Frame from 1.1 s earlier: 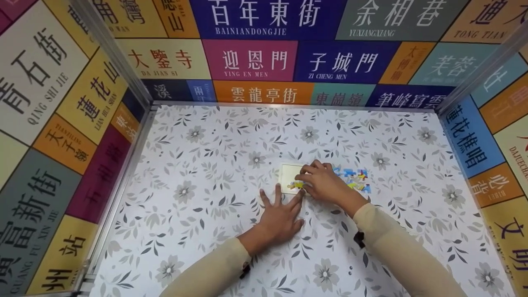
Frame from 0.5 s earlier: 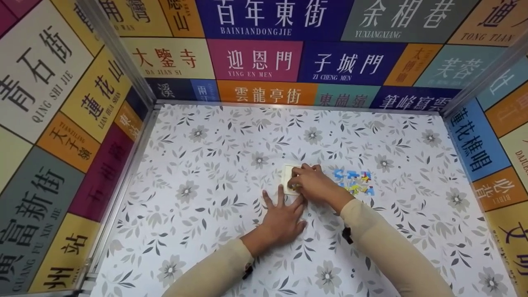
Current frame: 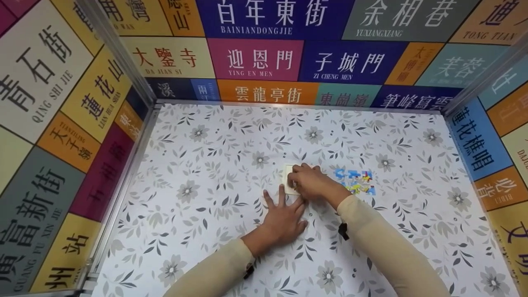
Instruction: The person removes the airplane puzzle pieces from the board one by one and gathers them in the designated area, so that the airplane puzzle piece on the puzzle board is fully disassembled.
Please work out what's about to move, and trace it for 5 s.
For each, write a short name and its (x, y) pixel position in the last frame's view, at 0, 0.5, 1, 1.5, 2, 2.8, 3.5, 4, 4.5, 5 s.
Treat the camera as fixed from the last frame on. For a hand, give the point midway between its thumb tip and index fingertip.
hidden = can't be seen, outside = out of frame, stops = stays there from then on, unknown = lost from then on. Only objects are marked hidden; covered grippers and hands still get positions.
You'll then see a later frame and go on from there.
green and yellow puzzle piece: (295, 186) (295, 185) (295, 185) (295, 185) (297, 182) (345, 196) (359, 205) (358, 204) (357, 203) hidden
right hand: (299, 183) (298, 184) (298, 185) (298, 185) (299, 181) (344, 193) (359, 201) (358, 200) (351, 196) (326, 186)

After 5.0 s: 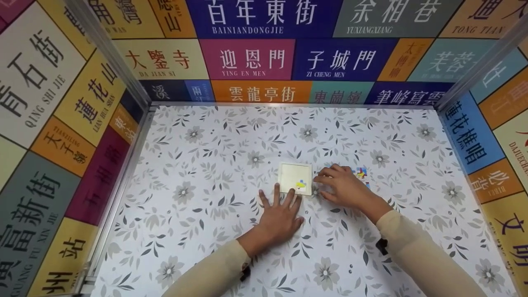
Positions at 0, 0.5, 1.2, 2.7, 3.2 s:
yellow and blue puzzle piece: (301, 185) (302, 185) hidden (311, 181) (345, 185)
right hand: (321, 183) (306, 183) (303, 184) (313, 179) (348, 183)

